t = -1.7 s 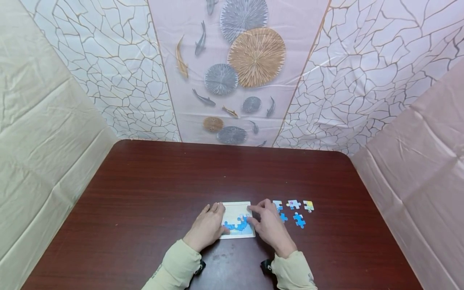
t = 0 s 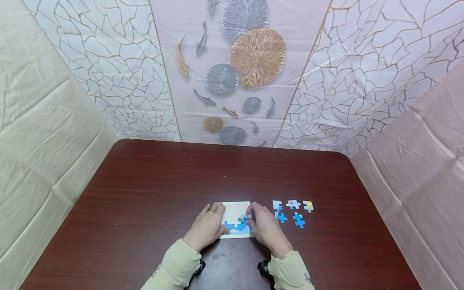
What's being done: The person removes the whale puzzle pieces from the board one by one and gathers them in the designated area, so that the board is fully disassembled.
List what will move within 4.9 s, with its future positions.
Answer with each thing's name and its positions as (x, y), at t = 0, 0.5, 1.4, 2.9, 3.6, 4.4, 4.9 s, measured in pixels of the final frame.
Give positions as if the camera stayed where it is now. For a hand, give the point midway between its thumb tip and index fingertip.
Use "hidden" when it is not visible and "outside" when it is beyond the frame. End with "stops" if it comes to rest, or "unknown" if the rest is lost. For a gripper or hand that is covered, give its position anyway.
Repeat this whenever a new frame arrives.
blue and white puzzle edge piece: (244, 219) (246, 219) (252, 215) (309, 213) (310, 216) stops
right hand: (252, 218) (251, 221) (258, 216) (315, 209) (317, 212) stops

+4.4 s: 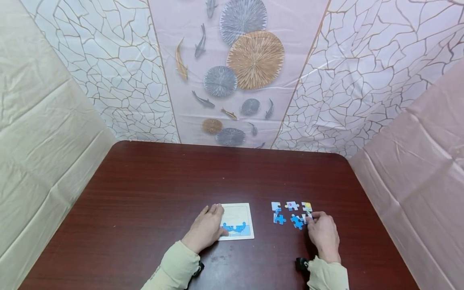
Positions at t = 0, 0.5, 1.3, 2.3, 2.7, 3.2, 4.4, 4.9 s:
right hand: (313, 215) (312, 214) (298, 208) (233, 220) (231, 223) stops

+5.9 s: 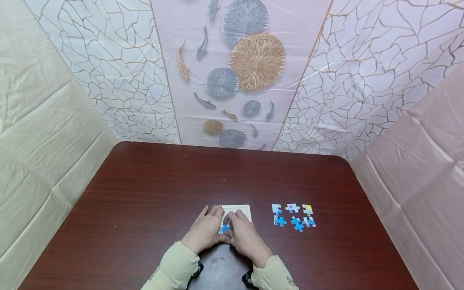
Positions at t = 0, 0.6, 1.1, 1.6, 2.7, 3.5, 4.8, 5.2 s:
blue puzzle corner piece: (225, 229) (226, 229) (226, 229) (227, 229) (248, 219) (285, 234) (284, 237) (284, 238)
right hand: (233, 227) (233, 227) (233, 226) (231, 227) (252, 215) (287, 227) (289, 230) (289, 231)

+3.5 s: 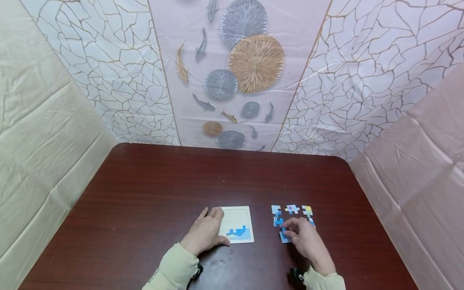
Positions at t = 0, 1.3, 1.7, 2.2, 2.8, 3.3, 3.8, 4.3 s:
right hand: (286, 228) (289, 232) (289, 232) (288, 232) (273, 222) (243, 224) (237, 226) (237, 228)

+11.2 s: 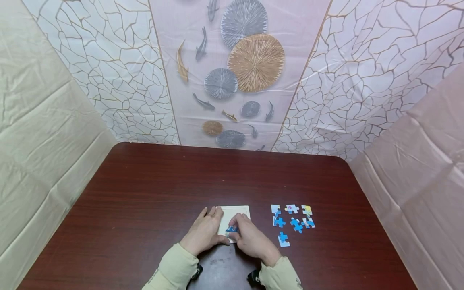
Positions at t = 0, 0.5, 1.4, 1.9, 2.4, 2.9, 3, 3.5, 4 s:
blue puzzle edge piece: (231, 230) (229, 229) (251, 221) (281, 216) (301, 229) (302, 232) stops
right hand: (234, 229) (236, 228) (257, 219) (287, 214) (305, 223) (306, 227) stops

